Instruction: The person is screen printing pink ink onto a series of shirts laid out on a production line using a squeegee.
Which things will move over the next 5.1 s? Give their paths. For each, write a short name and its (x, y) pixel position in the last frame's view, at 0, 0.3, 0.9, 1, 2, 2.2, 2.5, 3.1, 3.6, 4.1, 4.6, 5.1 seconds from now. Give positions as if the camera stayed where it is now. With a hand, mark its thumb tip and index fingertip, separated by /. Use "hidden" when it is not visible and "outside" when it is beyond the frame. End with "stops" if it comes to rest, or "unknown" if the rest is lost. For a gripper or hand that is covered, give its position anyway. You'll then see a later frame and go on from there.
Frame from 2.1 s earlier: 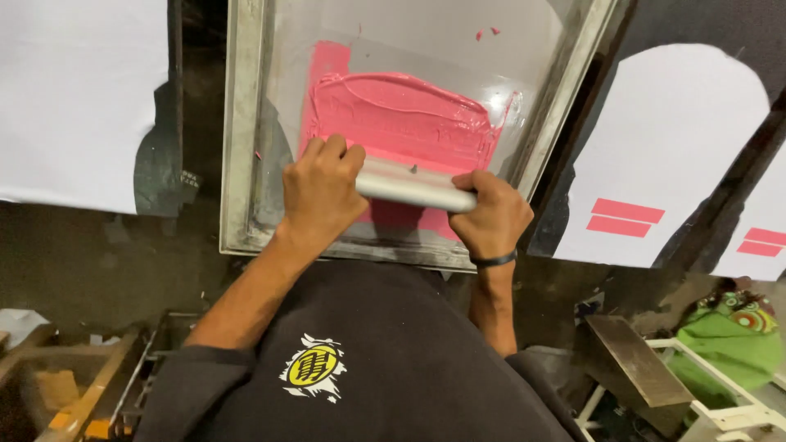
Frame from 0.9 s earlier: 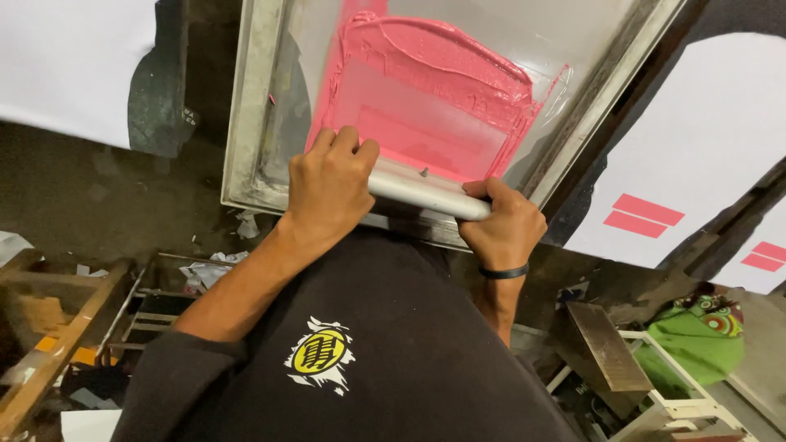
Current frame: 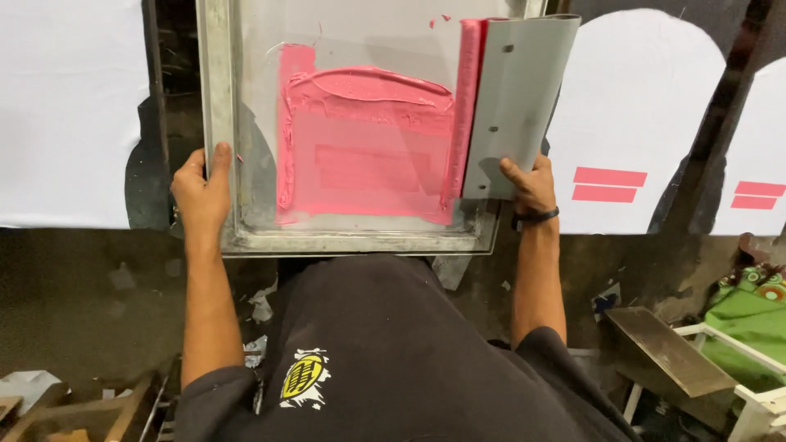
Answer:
aluminium squeegee with pink-inked blade: (510, 108) (507, 106) (522, 121) (514, 120) (396, 154) (376, 150) (367, 205) (375, 174) (379, 180) (376, 158) (375, 205) (444, 121)
metal-framed printing screen with pink ink: (366, 61) (367, 63) (392, 46) (389, 50) (358, 49) stops
left hand: (223, 151)/(223, 161) (222, 146)/(219, 159) (226, 143)/(223, 150) (225, 145)/(225, 151) (328, 177)/(243, 76) (314, 141)/(319, 146) (301, 212)/(316, 204) (305, 178)/(315, 175) (311, 183)/(320, 175) (300, 153)/(314, 156) (304, 201)/(316, 204) (280, 146)/(208, 82)
right hand: (489, 157)/(496, 144) (487, 151)/(492, 150) (499, 164)/(507, 165) (494, 153)/(505, 154) (439, 172)/(447, 166) (426, 169)/(428, 155) (418, 217)/(417, 212) (432, 193)/(428, 178) (434, 193)/(433, 181) (431, 178)/(431, 162) (428, 219)/(428, 205) (470, 178)/(482, 151)

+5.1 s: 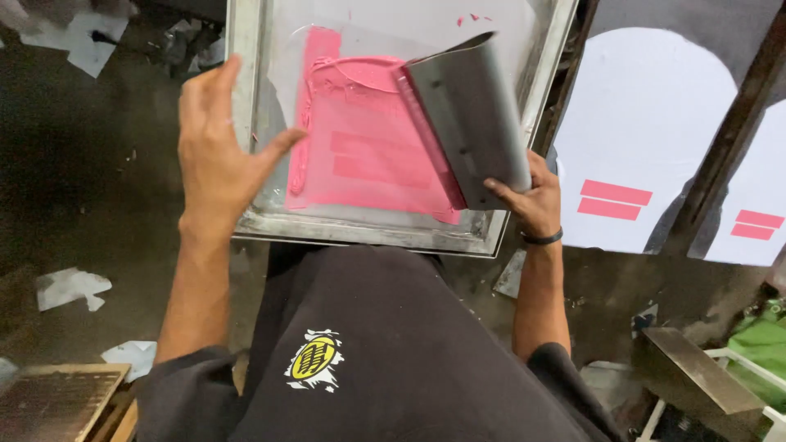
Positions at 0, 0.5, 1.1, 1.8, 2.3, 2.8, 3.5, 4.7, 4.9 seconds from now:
aluminium squeegee with pink-inked blade: (467, 123) (522, 120) (393, 164) (402, 124) (386, 184) (416, 143) (518, 117) (517, 90) (534, 74)
metal-framed printing screen with pink ink: (391, 52) (391, 55) (395, 45) (395, 45) (395, 45) (395, 45) (384, 46) (405, 24) (401, 9)
left hand: (305, 133)/(237, 59) (248, 131)/(235, 131) (327, 175)/(333, 163) (325, 111)/(335, 108) (315, 176)/(324, 175) (362, 177)/(308, 74) (235, 118)/(223, 120) (237, 103)/(225, 108) (240, 90)/(228, 94)
right hand: (488, 183)/(503, 156) (498, 169)/(510, 164) (446, 196)/(450, 184) (458, 151)/(462, 140) (443, 207)/(443, 192) (454, 194)/(481, 190) (496, 162)/(504, 157) (501, 138)/(518, 123) (516, 114)/(518, 123)

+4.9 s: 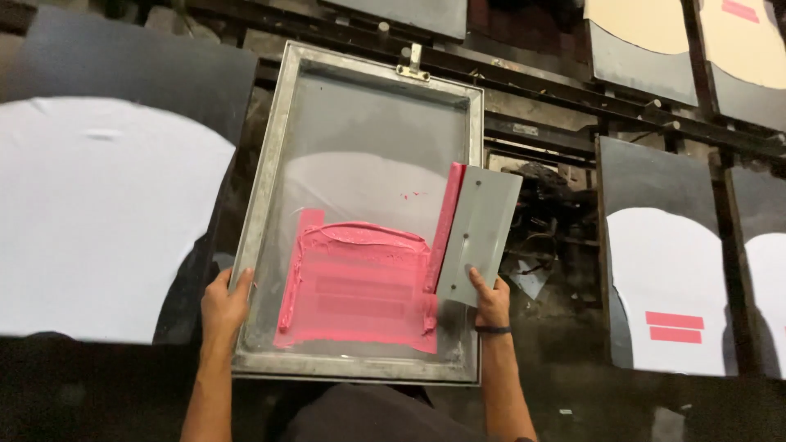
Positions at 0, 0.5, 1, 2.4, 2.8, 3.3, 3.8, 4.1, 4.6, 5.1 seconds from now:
aluminium squeegee with pink-inked blade: (473, 236) (388, 279) (335, 300) (369, 298) (366, 296) (375, 275) (384, 277) (386, 295) (445, 269) (445, 277)
left hand: (251, 268)/(241, 273) (297, 307)/(234, 244) (305, 359)/(303, 362) (311, 313)/(311, 294) (312, 290)/(318, 297) (318, 273)/(326, 271) (328, 276)/(337, 275) (335, 276)/(342, 277) (447, 230)/(438, 239) (447, 235)/(442, 248)
right hand: (467, 264)/(472, 271) (422, 306)/(429, 296) (381, 253)/(362, 255) (422, 304)/(419, 292) (407, 318)/(403, 308) (416, 290)/(416, 281) (428, 290)/(426, 277) (423, 324)/(422, 307) (435, 327)/(449, 320) (430, 329)/(446, 334)

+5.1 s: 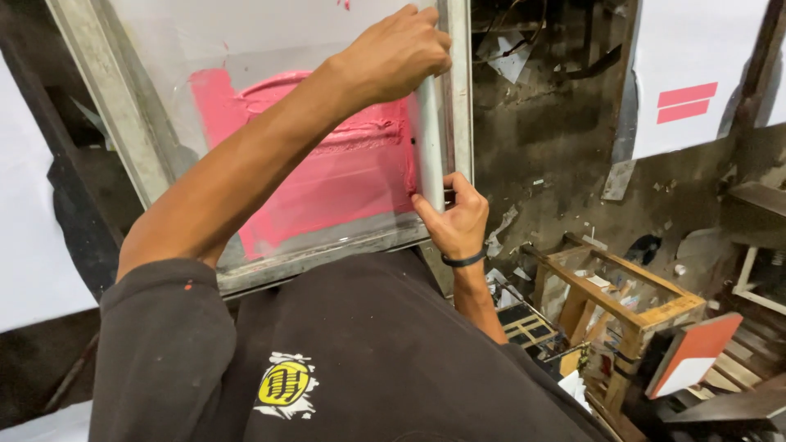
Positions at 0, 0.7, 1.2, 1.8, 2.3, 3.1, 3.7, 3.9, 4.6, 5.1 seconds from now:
aluminium squeegee with pink-inked blade: (425, 123) (334, 147) (342, 213) (328, 149) (349, 224) (342, 197) (331, 179) (338, 200) (337, 167) (453, 59)
left hand: (418, 54)/(414, 79) (259, 157)/(260, 141) (275, 246)/(288, 240) (254, 177)/(257, 167) (282, 250)/(284, 242) (270, 227)/(273, 214) (263, 197)/(268, 194) (269, 222)/(276, 217) (317, 212)/(254, 128) (168, 183)/(166, 193)
right hand: (417, 197)/(437, 197) (395, 159)/(393, 142) (404, 212)/(388, 199) (393, 149)/(388, 135) (414, 217)/(399, 203) (411, 196)/(396, 179) (398, 177)/(387, 162) (402, 195)/(391, 182) (396, 186)/(412, 172) (441, 124)/(448, 121)

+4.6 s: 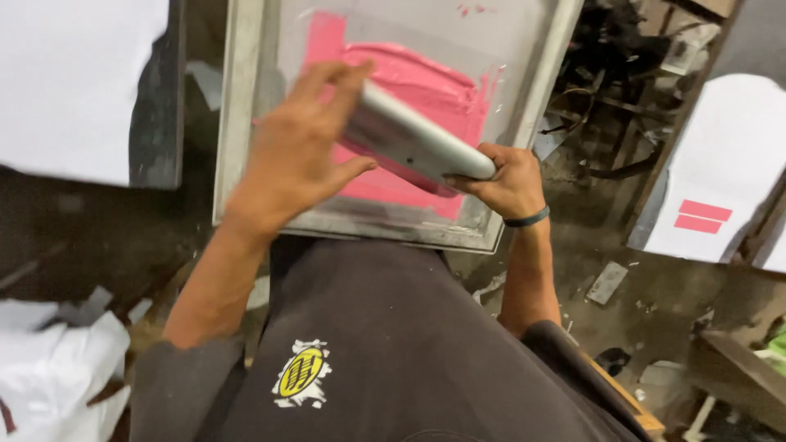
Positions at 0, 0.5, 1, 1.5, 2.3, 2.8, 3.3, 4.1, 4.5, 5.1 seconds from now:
aluminium squeegee with pink-inked blade: (411, 138) (538, 90) (451, 89) outside (373, 128) (360, 201) (363, 165) (369, 131) (364, 182) (375, 111)
metal-framed printing screen with pink ink: (403, 39) (393, 47) (297, 5) outside (376, 28) stops
left hand: (381, 167)/(371, 61) (245, 98)/(235, 108) (106, 90)/(101, 88) outside (300, 128)/(310, 107) (285, 204)/(299, 206) (292, 171)/(302, 164) (303, 120)/(309, 115) (295, 179)/(306, 180) (304, 101)/(310, 95)
right hand: (449, 181)/(467, 174) (506, 143)/(512, 144) (415, 142)/(433, 138) (250, 84)/(282, 64) (421, 145)/(429, 144) (413, 225)/(417, 219) (422, 192)/(423, 176) (426, 153)/(432, 141) (424, 204)/(422, 189) (429, 132)/(435, 119)

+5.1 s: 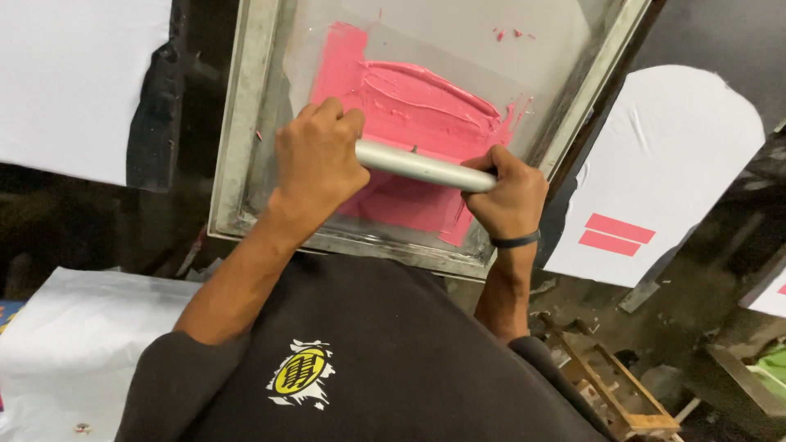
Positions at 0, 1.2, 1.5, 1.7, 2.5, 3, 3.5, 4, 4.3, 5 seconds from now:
aluminium squeegee with pink-inked blade: (414, 162) (466, 141) (546, 131) (548, 126) (483, 114) (487, 104) (349, 166) (351, 159) (344, 177) (348, 181)
metal-framed printing screen with pink ink: (427, 55) (427, 55) (409, 63) (407, 59) (380, 40) (381, 8) (370, 30) stops
left hand: (342, 145)/(350, 144) (358, 206)/(297, 103) (239, 114)/(231, 122) (232, 114)/(223, 119) (186, 114)/(194, 117) (194, 91)/(176, 72) (271, 161)/(287, 162) (271, 145)/(281, 135) (276, 169)/(280, 170) (274, 180)/(285, 179)
right hand: (464, 184)/(473, 174) (483, 214)/(504, 191) (522, 186)/(529, 177) (514, 180)/(522, 176) (479, 171)/(488, 156) (458, 169)/(485, 149) (405, 194)/(408, 197) (405, 190)/(406, 181) (402, 204)/(406, 199) (411, 210)/(407, 203)

